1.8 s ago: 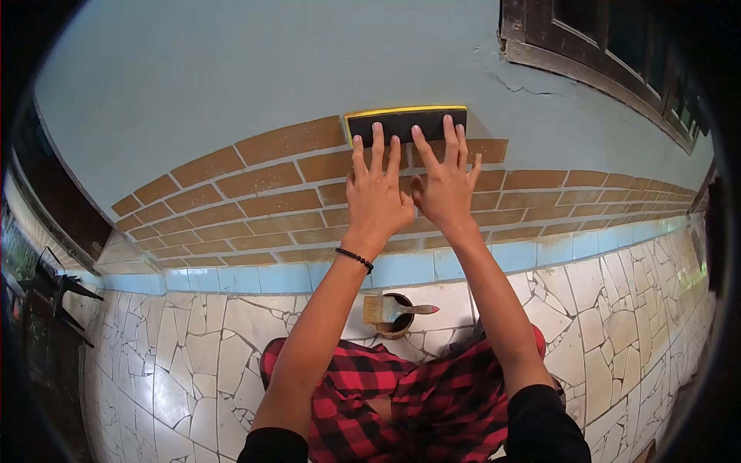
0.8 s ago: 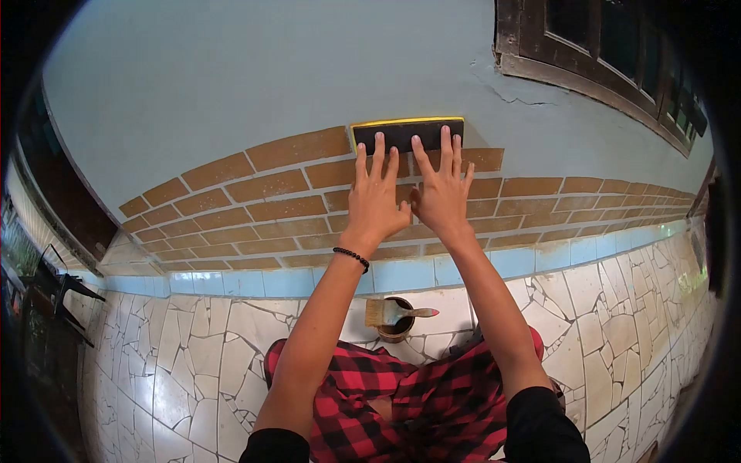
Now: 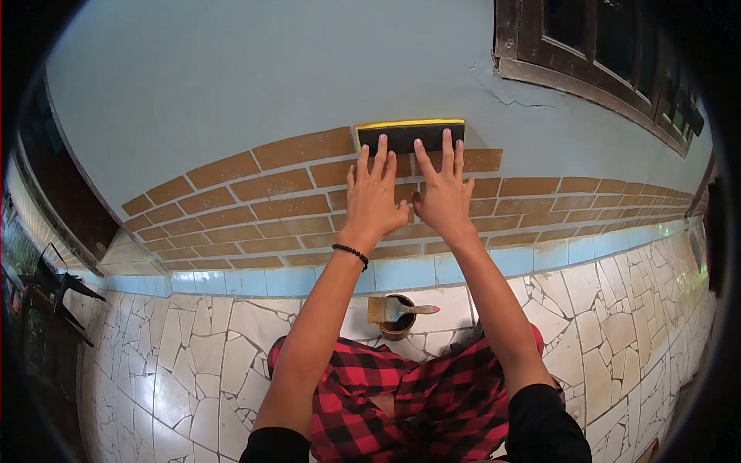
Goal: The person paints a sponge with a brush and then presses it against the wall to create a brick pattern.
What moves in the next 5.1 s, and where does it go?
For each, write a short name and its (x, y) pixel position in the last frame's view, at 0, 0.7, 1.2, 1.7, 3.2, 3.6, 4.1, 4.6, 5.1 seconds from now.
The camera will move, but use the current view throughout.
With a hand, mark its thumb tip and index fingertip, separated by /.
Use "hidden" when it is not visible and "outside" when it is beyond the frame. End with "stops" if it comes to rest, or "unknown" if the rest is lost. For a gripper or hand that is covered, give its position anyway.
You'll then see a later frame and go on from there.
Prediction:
left hand: (398, 203)/(390, 154) (396, 203)/(391, 171) (330, 288)/(321, 269) (341, 285)/(332, 266) (345, 282)/(340, 265) (389, 203)/(379, 168) (392, 186)/(373, 151) (397, 188)/(374, 151) (405, 187)/(377, 153)
right hand: (422, 197)/(416, 141) (425, 162)/(420, 141) (428, 159)/(417, 135) (428, 156)/(407, 139) (418, 160)/(406, 144) (418, 158)/(407, 143) (416, 156)/(404, 141) (414, 154)/(403, 139) (440, 181)/(434, 149)

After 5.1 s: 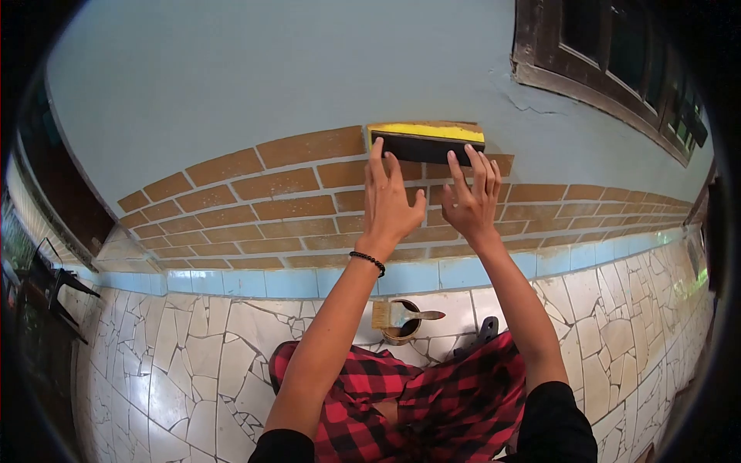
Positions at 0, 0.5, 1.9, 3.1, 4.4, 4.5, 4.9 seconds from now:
yellow sponge with black backing: (426, 141) (426, 140) (426, 137) (425, 138) (430, 145) (430, 144) (434, 185)
left hand: (418, 192)/(389, 154) (419, 197)/(395, 155) (420, 201)/(420, 151) (416, 202)/(415, 149) (397, 252)/(401, 222) (376, 271)/(377, 245) (334, 295)/(323, 274)
right hand: (453, 186)/(450, 153) (456, 187)/(456, 150) (448, 187)/(437, 146) (448, 188)/(439, 146) (455, 159)/(451, 149) (455, 159)/(452, 150) (465, 206)/(466, 200)

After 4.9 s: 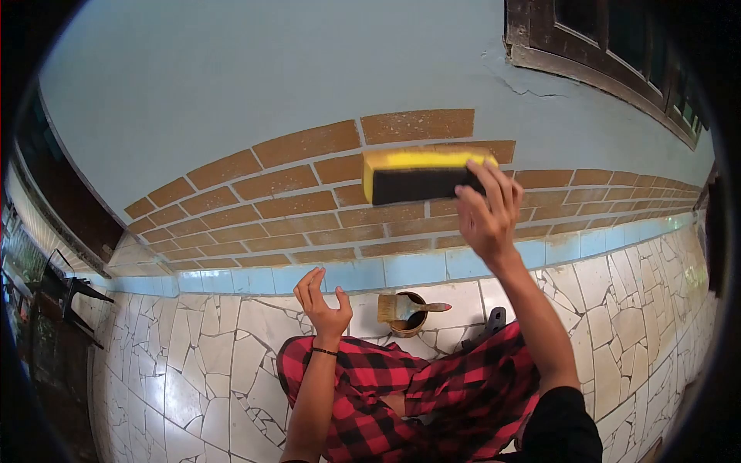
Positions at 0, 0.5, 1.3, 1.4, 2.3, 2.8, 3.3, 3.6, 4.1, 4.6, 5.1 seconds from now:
yellow sponge with black backing: (430, 176) (490, 234) (528, 220) (529, 222) (534, 228) (531, 228) (528, 228) (528, 229) (527, 229) (531, 229) (553, 217)
left hand: (336, 290)/(324, 270) (348, 286)/(336, 268) (354, 288)/(353, 281) (355, 288)/(355, 283) (356, 287)/(352, 280) (359, 288)/(357, 284) stops
right hand: (462, 196)/(463, 191) (499, 245)/(522, 236) (512, 240)/(534, 223) (515, 240)/(533, 226) (521, 240)/(538, 231) (518, 241)/(534, 229) (516, 242)/(533, 230) (515, 242)/(533, 230) (515, 242)/(534, 230) (527, 240)/(537, 230) (538, 232)/(563, 222)

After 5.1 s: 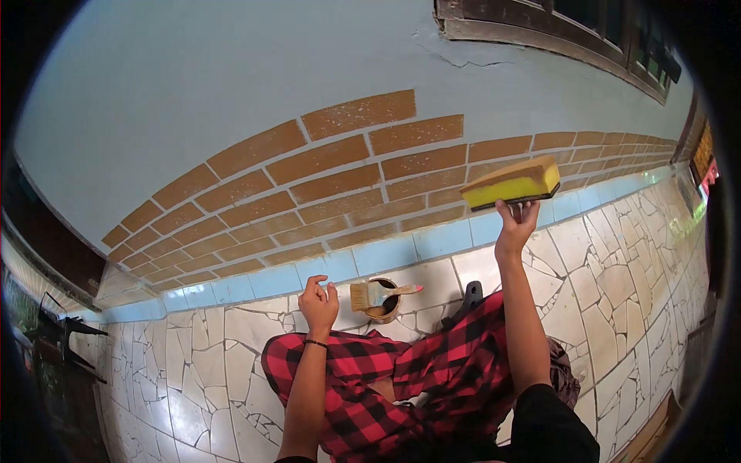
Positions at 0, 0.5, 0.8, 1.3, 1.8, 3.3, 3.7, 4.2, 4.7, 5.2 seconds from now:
yellow sponge with black backing: (512, 184) (574, 190) (569, 193) (531, 212) (530, 211) (517, 210) (519, 209) (555, 209) (634, 117) (528, 137)
small can of brown paint: (381, 301) (381, 301) (381, 301) (380, 300) (379, 301) (414, 284) stops
paintbrush with red-tipped handle: (382, 293) (382, 293) (382, 293) (382, 292) (381, 293) (418, 274) stops
left hand: (330, 284)/(326, 280) (338, 286)/(329, 279) (369, 306)/(337, 305) (408, 314)/(371, 306) (402, 307)/(364, 307) (433, 292)/(394, 290) (429, 304)/(395, 294) (414, 327)/(398, 302) (252, 307)/(262, 289) (422, 155)/(421, 134)
right hand: (498, 201)/(523, 188) (553, 206)/(585, 190) (546, 205)/(580, 191) (511, 221)/(540, 211) (511, 223)/(534, 212) (498, 226)/(522, 212) (499, 225)/(527, 211) (531, 229)/(563, 213) (619, 157)/(648, 122) (559, 152)/(548, 123)

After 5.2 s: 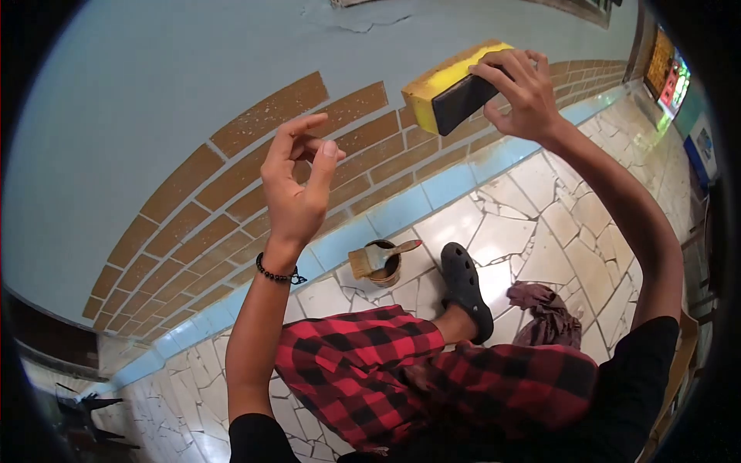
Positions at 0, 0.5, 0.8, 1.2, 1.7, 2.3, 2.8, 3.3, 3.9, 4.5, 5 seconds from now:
yellow sponge with black backing: (456, 88) (471, 69) (465, 45) (481, 47) (464, 52) (439, 76) (440, 84) (436, 83) stops
left hand: (328, 147)/(323, 123) (278, 166)/(267, 138) (303, 174)/(283, 140) (411, 113)/(392, 85) (424, 134)/(419, 119) (428, 151)/(411, 121) (453, 163)/(423, 115) (449, 165)/(430, 125) (448, 166)/(434, 129) (448, 167)/(438, 136) (448, 167)/(438, 135)
right hand: (498, 97)/(476, 67) (497, 75)/(488, 48) (495, 58)/(492, 25) (504, 59)/(504, 30) (490, 69)/(485, 40) (469, 88)/(459, 61) (462, 98)/(451, 75) stops

